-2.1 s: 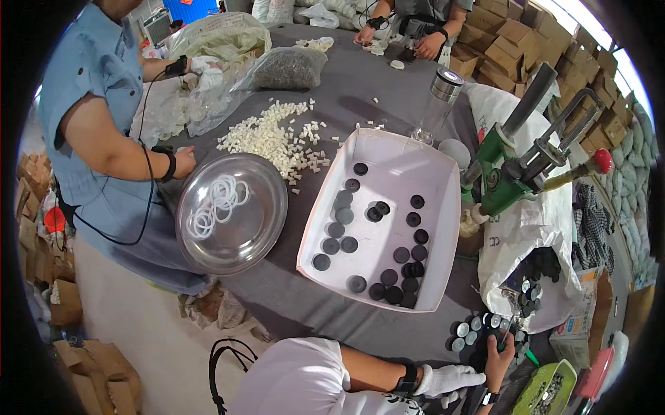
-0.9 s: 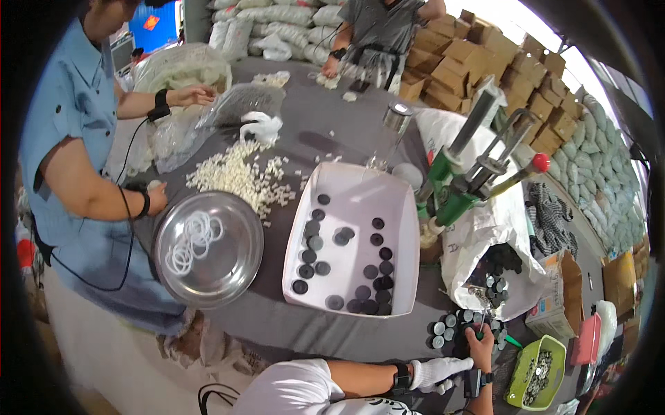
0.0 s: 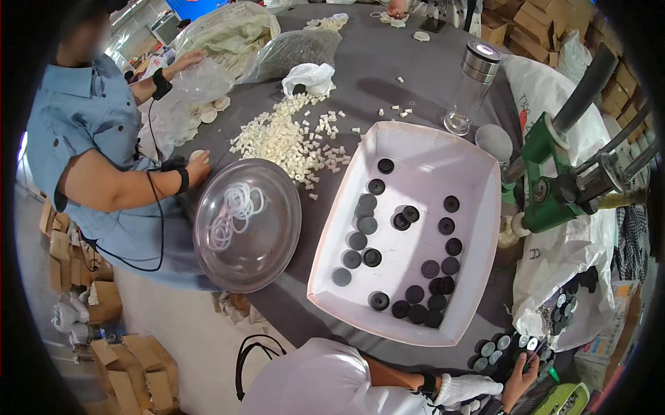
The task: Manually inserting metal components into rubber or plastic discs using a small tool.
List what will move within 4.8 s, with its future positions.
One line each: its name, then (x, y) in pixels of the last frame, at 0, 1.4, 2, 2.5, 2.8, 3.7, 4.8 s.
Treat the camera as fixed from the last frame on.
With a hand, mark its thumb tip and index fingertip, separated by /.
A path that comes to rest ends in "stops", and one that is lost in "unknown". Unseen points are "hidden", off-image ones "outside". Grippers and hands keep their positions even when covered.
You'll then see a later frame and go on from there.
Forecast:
green-handled screwdriver: (528, 362) (528, 364) (531, 375) (505, 404) outside outside (484, 411)
left hand: (501, 388)/(495, 399) (500, 389)/(496, 401) (499, 390)/(496, 395) (501, 374)/(500, 393) (502, 371)/(496, 393) (492, 393)/(482, 405) (492, 385)/(487, 401)
right hand: (526, 353)/(525, 354) (527, 355)/(525, 356) (528, 366)/(526, 366) (493, 412)/(513, 397) outside outside (477, 408)/(487, 404)

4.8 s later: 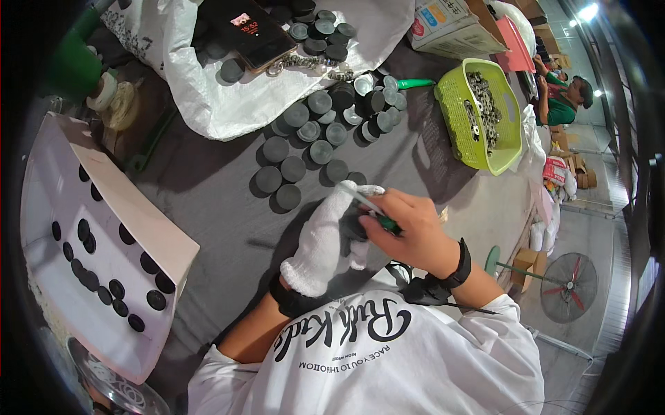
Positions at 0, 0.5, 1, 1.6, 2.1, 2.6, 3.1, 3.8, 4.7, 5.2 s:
green-handled screwdriver: (380, 216) (372, 225) (397, 217) (391, 195) (370, 209) (352, 203) (340, 206) (341, 207) (340, 204) (335, 207)
handful of black discs: (352, 226) (345, 227) (366, 229) (352, 229) (340, 227) (334, 226) (324, 223) (326, 217) (326, 219) (322, 224)
left hand: (344, 188)/(370, 198) (331, 181)/(359, 194) (372, 226)/(378, 198) (361, 215)/(370, 209) (349, 217)/(351, 177) (331, 188)/(351, 189) (334, 198)/(342, 183) (333, 199)/(349, 185) (336, 205)/(352, 189) (330, 200)/(348, 191)
right hand: (368, 224)/(371, 208) (357, 227)/(364, 210) (377, 226)/(377, 207) (378, 213)/(376, 195) (363, 227)/(362, 206) (354, 216)/(362, 202) (340, 220)/(347, 204) (340, 227)/(345, 209) (336, 224)/(342, 205) (333, 223)/(338, 204)

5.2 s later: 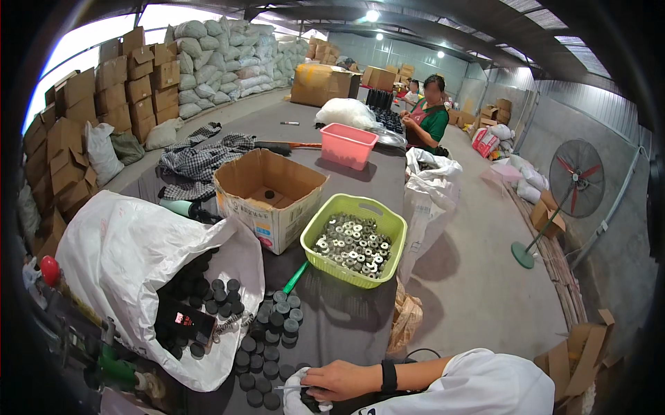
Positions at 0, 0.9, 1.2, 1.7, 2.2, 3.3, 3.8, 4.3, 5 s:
green-handled screwdriver: (306, 387) (312, 381) (323, 384) (337, 382) (367, 329) (318, 341) (316, 348) (322, 368) (300, 306)
handful of black discs: (309, 399) (304, 398) (308, 400) hidden hidden hidden (324, 406) (325, 402) (329, 401)
left hand: (301, 385)/(310, 372) (291, 382)/(303, 375) (291, 377)/(302, 372) (317, 385)/(321, 378) (342, 388)/(340, 382) (349, 388)/(350, 387) (309, 384)/(322, 381) (308, 382)/(319, 373) (316, 378)/(329, 373)
right hand: (312, 396)/(305, 384) (315, 391)/(299, 378) (332, 387)/(311, 380) (349, 380)/(330, 380) (352, 379)/(355, 370) (353, 396)/(339, 379) (320, 364)/(317, 348) (322, 376)/(320, 375) (293, 318)/(291, 301)

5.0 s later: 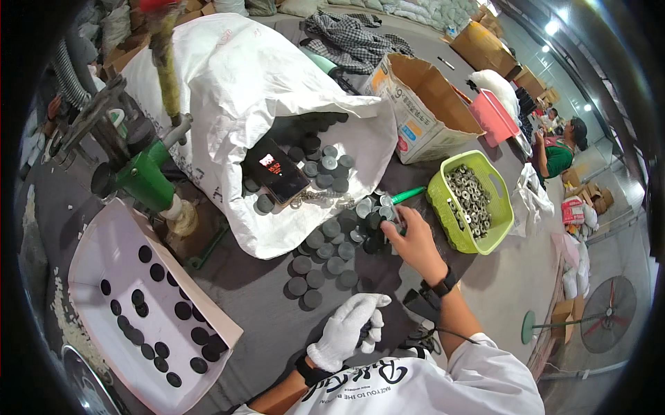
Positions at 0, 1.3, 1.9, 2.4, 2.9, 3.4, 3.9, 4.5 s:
green-handled screwdriver: (400, 223) (410, 323) (413, 328) (406, 333) (394, 336) (398, 333) (398, 336) (401, 318)
handful of black discs: (365, 332) (356, 316) (360, 316) (359, 329) (356, 332) (357, 328) (355, 331) (360, 326)
left hand: (373, 302)/(384, 304) (341, 283)/(367, 290) (349, 284)/(370, 294) (356, 294)/(365, 302) (354, 293)/(360, 299) (352, 293)/(359, 299) (353, 295)/(361, 303) (354, 291)/(366, 298)
right hand: (385, 230)/(393, 214) (411, 333)/(395, 308) (417, 319)/(395, 315) (412, 322)/(384, 324) (394, 335)/(372, 320) (400, 320)/(373, 319) (397, 329)/(371, 321) (413, 330)/(386, 310)

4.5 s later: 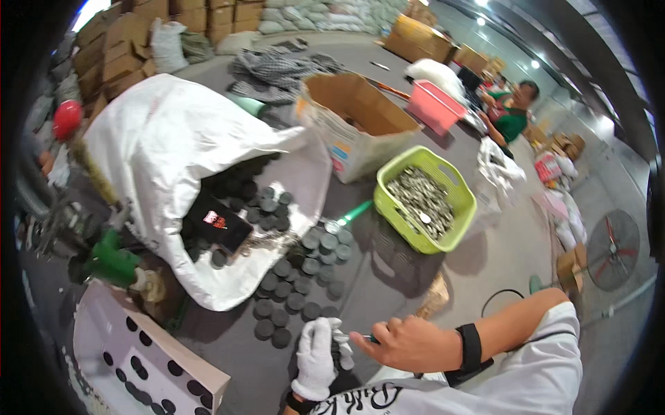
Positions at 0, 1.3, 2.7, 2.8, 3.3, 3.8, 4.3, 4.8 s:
green-handled screwdriver: (371, 338) (363, 340) (369, 335) (371, 332) (381, 319) (368, 322) (358, 311) (337, 319)
handful of black discs: (336, 353) (342, 357) (348, 359) (353, 361) (338, 350) (331, 344) (328, 346) (323, 352)
left hand: (320, 322)/(335, 326) (327, 323)/(342, 325) (342, 329)/(358, 331) (348, 331)/(361, 331) (325, 325)/(346, 321) (312, 322)/(334, 316) (312, 323)/(330, 315) (300, 323)/(326, 334)
right hand: (387, 346)/(352, 334) (386, 353)/(361, 338) (380, 342)/(355, 334) (381, 336)/(359, 333) (380, 336)/(377, 334) (360, 330)/(354, 319) (346, 326)/(345, 311) (333, 331)/(334, 314)

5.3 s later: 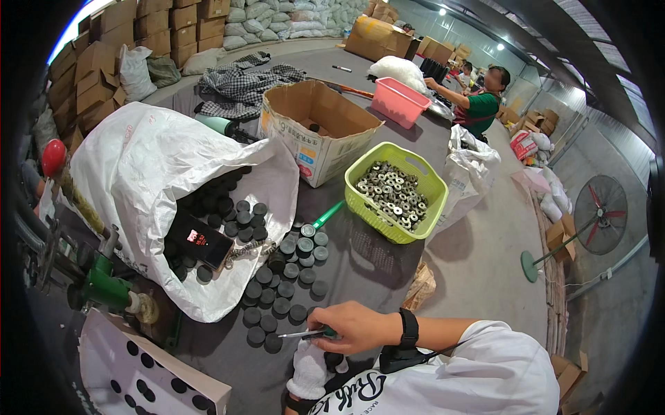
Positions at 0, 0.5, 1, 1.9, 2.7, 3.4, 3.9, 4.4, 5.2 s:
green-handled screwdriver: (322, 332) (334, 331) (330, 339) (358, 328) (375, 330) (340, 300) (359, 332) (407, 241) (341, 312)
handful of black discs: (332, 359) (322, 352) (326, 352) (321, 352) hidden hidden (346, 358) (345, 357) (326, 350)
left hand: (311, 330)/(326, 329) (307, 329)/(324, 323) (299, 322)/(319, 322) (305, 324)/(322, 318) (358, 340)/(362, 335) (350, 338)/(357, 337) (334, 327)/(346, 317) (339, 328)/(353, 319) (311, 325)/(335, 326)
right hand: (318, 342)/(316, 326) (325, 344)/(321, 325) (326, 350)/(319, 335) (364, 338)/(341, 318) (385, 335)/(374, 331) (353, 320)/(346, 300) (346, 342)/(350, 332) (402, 220)/(387, 222) (332, 330)/(320, 302)

